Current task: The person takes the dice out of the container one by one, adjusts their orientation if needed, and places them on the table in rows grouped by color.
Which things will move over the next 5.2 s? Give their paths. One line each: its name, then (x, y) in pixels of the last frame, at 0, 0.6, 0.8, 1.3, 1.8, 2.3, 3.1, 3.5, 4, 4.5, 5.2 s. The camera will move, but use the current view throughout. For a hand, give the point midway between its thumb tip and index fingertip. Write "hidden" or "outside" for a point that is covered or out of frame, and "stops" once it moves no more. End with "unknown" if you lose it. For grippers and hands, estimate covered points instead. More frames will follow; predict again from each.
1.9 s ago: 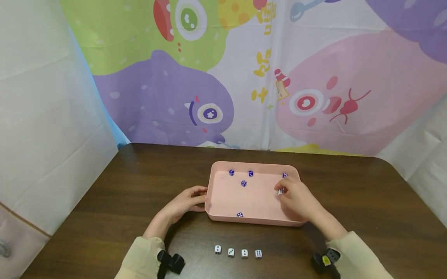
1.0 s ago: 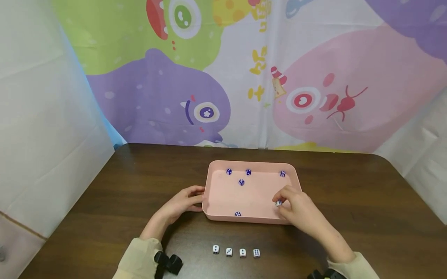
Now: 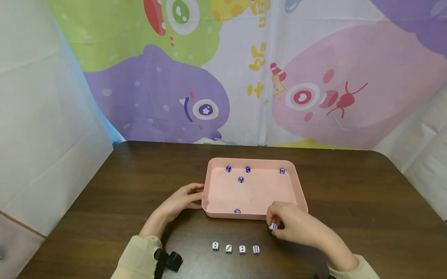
white die with blue pips: (273, 226) (271, 241) (270, 244) (270, 247) stops
blue die with white pips: (237, 212) (237, 212) (237, 212) (237, 212) (237, 212) (237, 212) hidden hidden (238, 205) (230, 214) (217, 240)
right hand: (268, 222) (268, 237) (268, 240) (267, 243) (258, 232) (241, 206) (229, 213) (230, 209) (232, 203) (225, 210) (213, 236)

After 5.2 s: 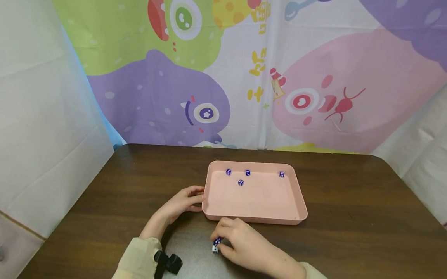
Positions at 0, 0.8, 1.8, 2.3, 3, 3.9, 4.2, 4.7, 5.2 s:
blue die with white pips: (217, 242) (212, 269) (212, 273) stops
right hand: (213, 238) (208, 265) (215, 252) (229, 212) (233, 189) (233, 188) (235, 183) (240, 188) (240, 189)

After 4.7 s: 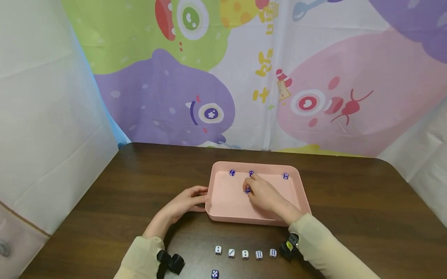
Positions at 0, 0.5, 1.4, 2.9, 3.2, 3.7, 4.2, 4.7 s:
blue die with white pips: (248, 190) (249, 191) (242, 205) (234, 247) (232, 259) (230, 273) stops
right hand: (243, 189) (244, 190) (237, 203) (228, 244) (226, 256) (225, 269) (225, 269) (228, 248)

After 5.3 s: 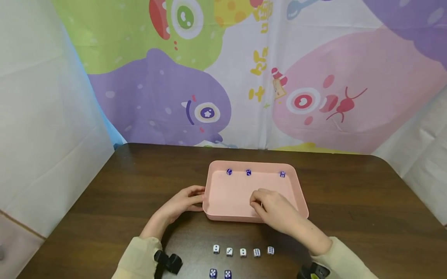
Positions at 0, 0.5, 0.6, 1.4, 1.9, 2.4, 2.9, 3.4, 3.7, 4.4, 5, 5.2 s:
blue die with white pips: (282, 174) hidden hidden hidden hidden hidden hidden (274, 187) (273, 192) (266, 208) (257, 229) (254, 235)
right hand: (248, 201) (264, 182) (268, 180) (272, 173) (275, 177) (275, 179) (269, 181) (265, 185) (264, 189) (260, 206) (251, 227) (248, 233)

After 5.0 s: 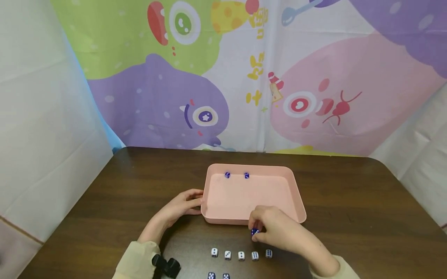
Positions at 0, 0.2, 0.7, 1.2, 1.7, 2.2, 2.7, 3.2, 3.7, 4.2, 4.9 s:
blue die with white pips: (255, 232) (252, 238) (244, 256) (240, 270) (239, 272) stops
blue die with white pips: (247, 175) (247, 175) (247, 175) (247, 175) (247, 175) (247, 175) (247, 175) (247, 175) (247, 176) (247, 178) (253, 183)
right hand: (249, 229) (246, 235) (239, 256) (237, 265) unknown

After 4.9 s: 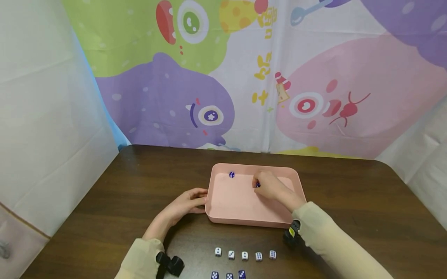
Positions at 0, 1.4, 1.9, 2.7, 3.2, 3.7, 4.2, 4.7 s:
blue die with white pips: (258, 184) (264, 197) (264, 204) (258, 215) (257, 222) (257, 248) (258, 267) (266, 277)
right hand: (251, 185) (254, 196) (251, 202) (250, 214) (250, 220) (252, 245) (254, 254) (255, 258)

